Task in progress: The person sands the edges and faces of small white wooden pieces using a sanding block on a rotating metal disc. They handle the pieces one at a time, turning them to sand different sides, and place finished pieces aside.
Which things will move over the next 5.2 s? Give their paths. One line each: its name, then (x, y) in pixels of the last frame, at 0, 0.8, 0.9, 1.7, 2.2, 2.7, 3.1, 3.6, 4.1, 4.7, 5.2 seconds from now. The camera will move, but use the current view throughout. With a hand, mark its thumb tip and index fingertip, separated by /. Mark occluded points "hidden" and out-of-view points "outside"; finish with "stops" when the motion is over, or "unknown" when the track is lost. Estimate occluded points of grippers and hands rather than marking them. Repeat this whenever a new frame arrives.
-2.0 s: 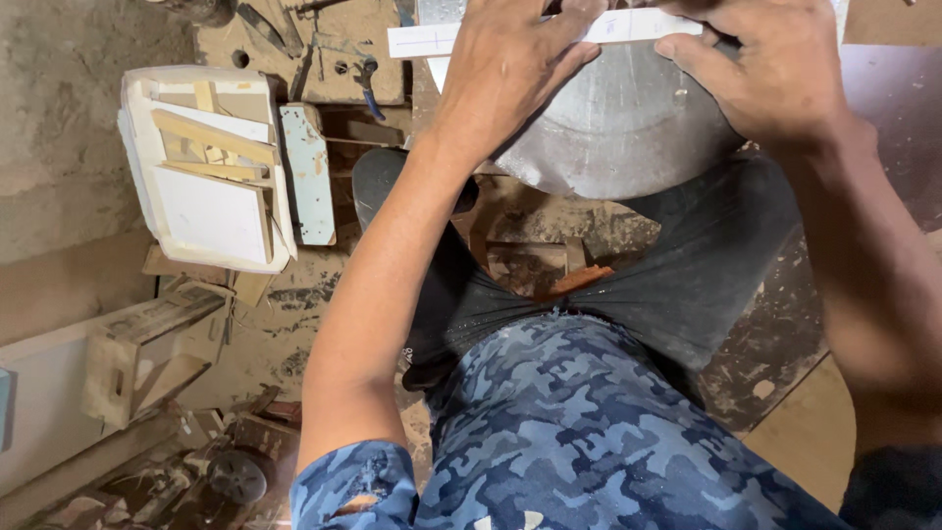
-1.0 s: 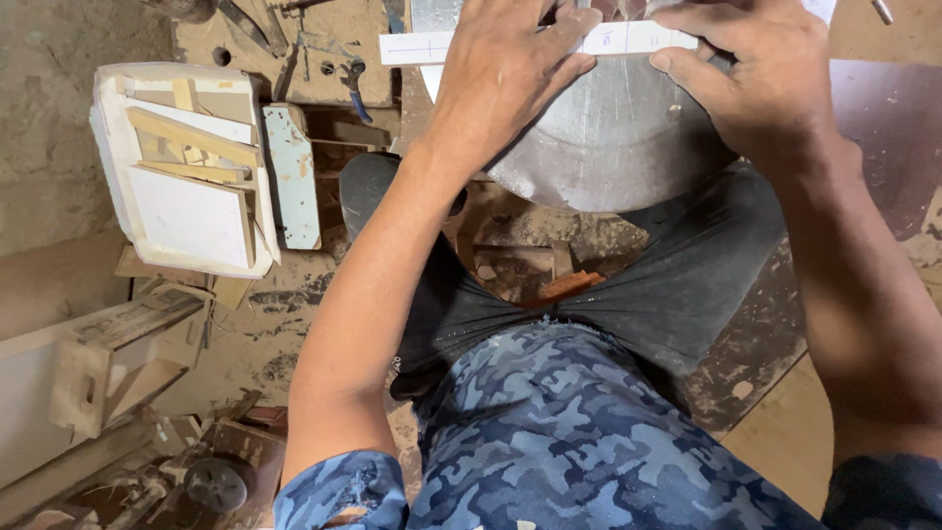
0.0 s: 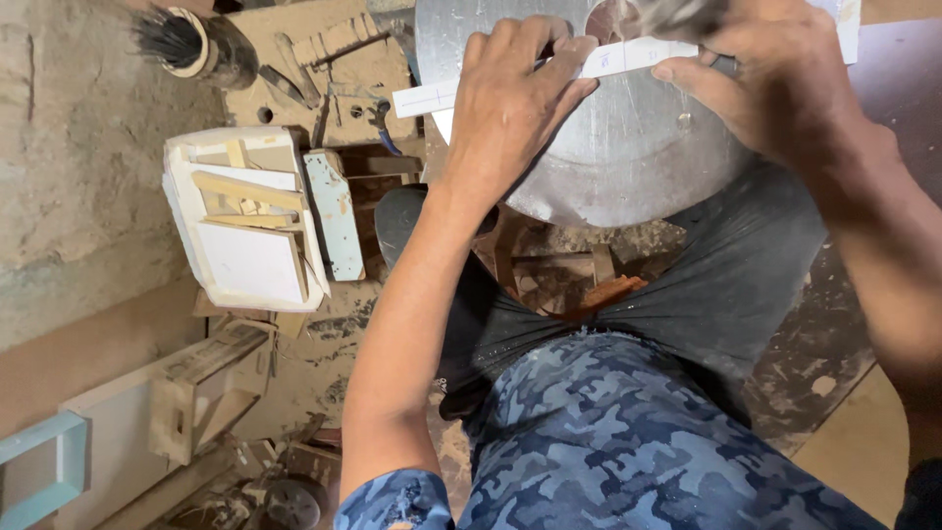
long white wooden strip: (545, 75) (542, 73) (545, 72) (537, 72) (535, 71) (540, 68) (529, 71) (541, 55) (342, 255) (349, 319) (498, 193)
small white wooden offcut: hidden hidden hidden hidden hidden hidden hidden hidden (409, 261) (313, 261) hidden
left hand: (591, 84)/(590, 38) (592, 83)/(583, 38) (595, 81)/(584, 39) (593, 84)/(587, 39) (593, 80)/(582, 41) (593, 77)/(586, 38) (588, 73)/(581, 27) (599, 64)/(595, 13) (346, 270)/(340, 262) (354, 331)/(342, 321) (533, 210)/(548, 175)
right hand: (672, 70)/(685, 55) (671, 68)/(691, 64) (673, 67)/(685, 51) (675, 76)/(675, 46) (677, 75)/(679, 49) (687, 63)/(683, 51) (668, 66)/(680, 44) (684, 51)/(702, 43) (420, 274)/(409, 250) (312, 263)/(302, 243) (625, 220)/(631, 166)

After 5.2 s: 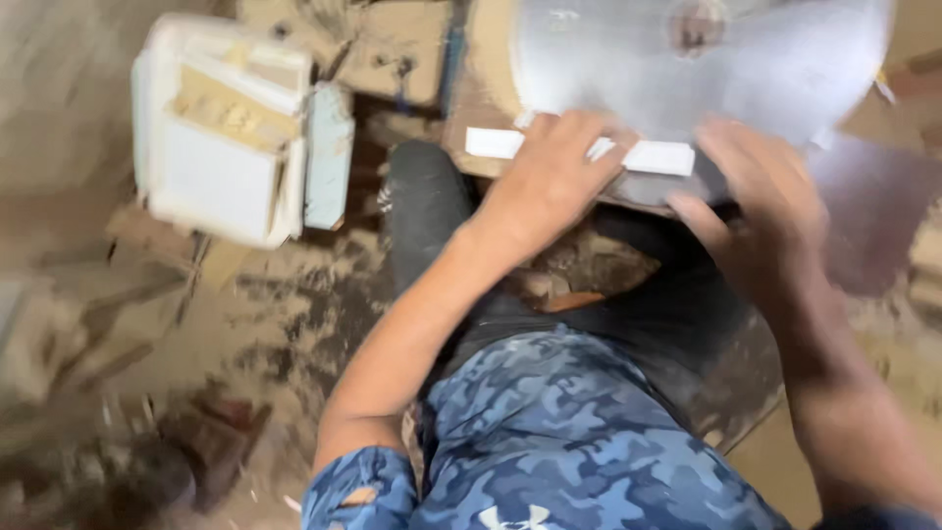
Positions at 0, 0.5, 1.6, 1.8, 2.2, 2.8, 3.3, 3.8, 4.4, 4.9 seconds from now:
long white wooden strip: (580, 150) (635, 87) (641, 70) (640, 70) (640, 70) (639, 69) (642, 73) (639, 77) stops
left hand: (603, 176)/(634, 144) (681, 109)/(695, 74) (683, 92)/(699, 53) (685, 90)/(698, 52) (682, 92)/(698, 52) (684, 93)/(693, 54) (679, 91)/(690, 52) (677, 102)/(695, 59) (681, 100)/(698, 55) (684, 98)/(701, 56)
right hand: (685, 204)/(713, 154) (714, 133)/(729, 96) (723, 107)/(739, 83) (724, 109)/(739, 83) (729, 108)/(741, 80) (729, 111)/(739, 83) (724, 105)/(738, 82) (723, 111)/(734, 85) (722, 109)/(747, 93) (718, 113)/(740, 105)

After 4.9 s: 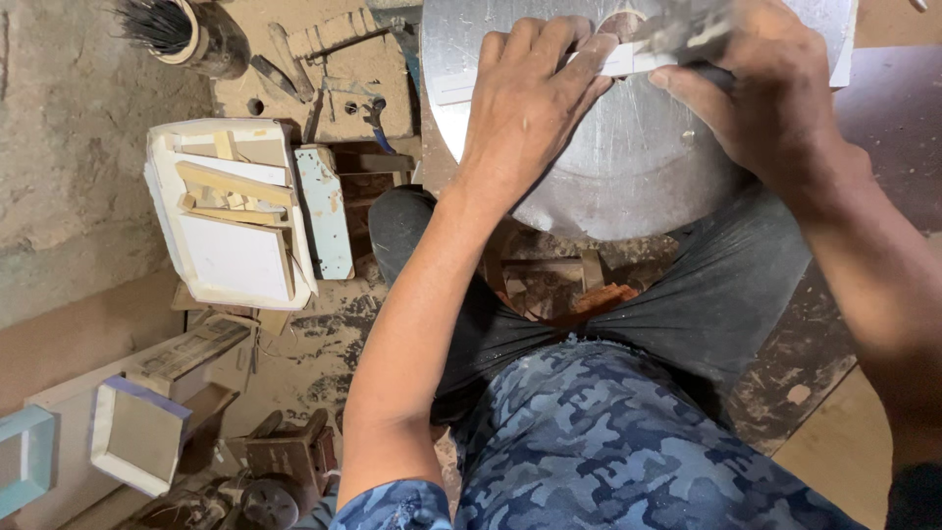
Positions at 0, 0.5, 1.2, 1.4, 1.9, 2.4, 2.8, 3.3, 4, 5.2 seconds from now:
long white wooden strip: (556, 72) (557, 69) (558, 65) (555, 63) (561, 56) (455, 173) hidden hidden (242, 187) (242, 187)
small white wooden offcut: hidden hidden hidden hidden hidden (563, 159) hidden hidden (235, 172) (235, 172)
white scalloped wooden block: hidden hidden (295, 256) (295, 256) (295, 256) (295, 256) (298, 244) (301, 235) (612, 192) (635, 73)
left hand: (610, 80)/(611, 31) (610, 80)/(611, 30) (611, 81)/(613, 30) (611, 80)/(613, 29) (614, 67)/(614, 16) (463, 213)/(483, 173) (279, 206)/(249, 210) (330, 217)/(290, 212) (583, 205)/(634, 179) (627, 132)/(614, 44)
right hand: (659, 80)/(683, 63) (668, 76)/(680, 60) (673, 62)/(694, 52) (678, 62)/(693, 59) (684, 69)/(688, 40) (498, 241)/(509, 241) (488, 331)/(477, 310) (522, 298)/(517, 284) (631, 227)/(650, 164) (677, 59)/(673, 38)

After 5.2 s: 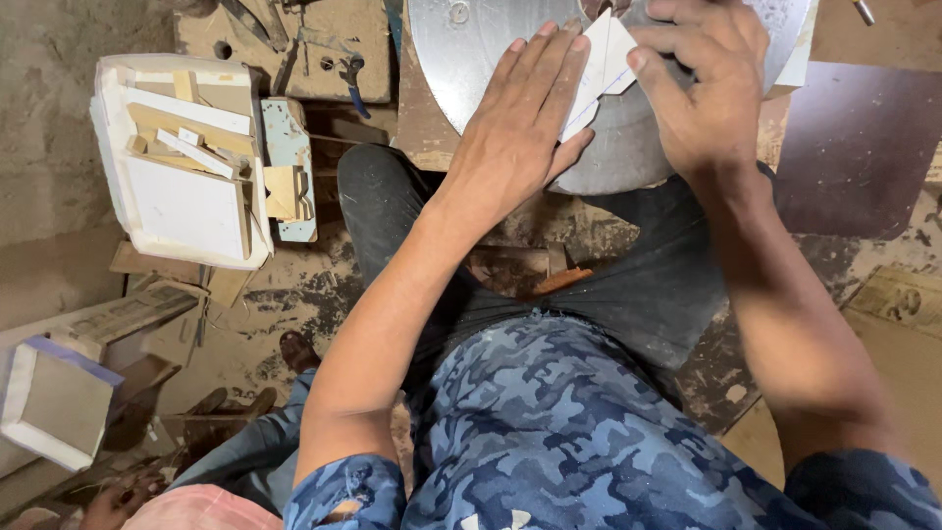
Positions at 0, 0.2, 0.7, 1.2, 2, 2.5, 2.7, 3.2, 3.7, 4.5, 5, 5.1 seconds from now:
white scalloped wooden block: (596, 71) (596, 62) (594, 41) (594, 22) (594, 14) (594, 15) (594, 14) (597, 11) (597, 6) (599, 7) (585, 82) (572, 76)
left hand: (588, 131)/(580, 43) (590, 125)/(579, 33) (589, 107)/(577, 9) (592, 78)/outside (590, 62)/outside (589, 64)/outside (588, 64)/outside (589, 64)/outside (585, 66)/outside (584, 65)/outside (590, 128)/(570, 35) (588, 128)/(560, 53)
right hand: (637, 64)/(635, 43) (646, 62)/(635, 40) (653, 36)/(647, 23) (653, 11)/(643, 3) outside outside outside outside outside outside (618, 78)/(631, 72) (597, 95)/(607, 84)

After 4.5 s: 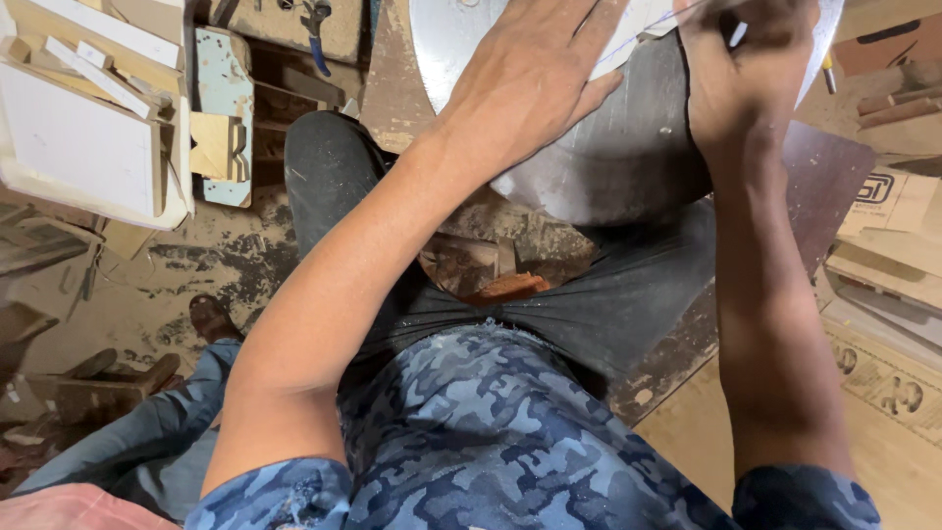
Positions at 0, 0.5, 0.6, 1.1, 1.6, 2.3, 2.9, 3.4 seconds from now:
white scalloped wooden block: (639, 21) (612, 101) (598, 90) (148, 137) (134, 147) (118, 157) stops
white scalloped wooden block: (212, 146) (212, 146) (212, 146) (212, 146) (212, 146) (205, 143) (535, 238) (678, 205)
left hand: (610, 80)/outside (605, 151)/(613, 49) (600, 148)/(592, 64) (182, 137)/(105, 127) (151, 158)/(97, 160) (235, 155)/(160, 121) (520, 278)/(504, 209) (615, 212)/(615, 161)
right hand: (689, 8)/(706, 0) (647, 104)/(661, 102) (620, 118)/(633, 109) (649, 151)/(646, 150) (750, 158)/(743, 179) (648, 169)/(643, 144) (599, 261)/(607, 210) (632, 236)/(677, 182)

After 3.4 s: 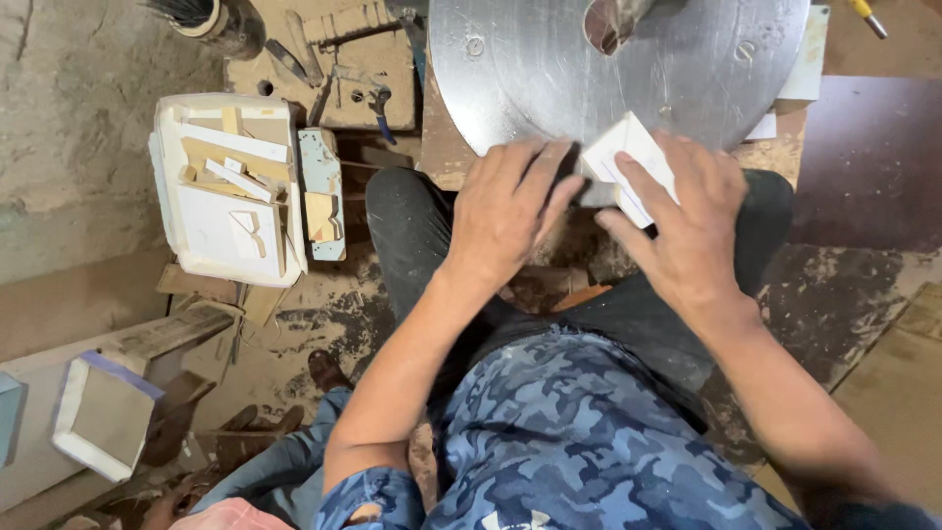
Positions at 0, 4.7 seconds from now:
white scalloped wooden block: (629, 168) (594, 72)
left hand: (578, 185)/(561, 144) (538, 79)/(523, 38)
right hand: (605, 205)/(622, 150) (584, 124)/(610, 59)

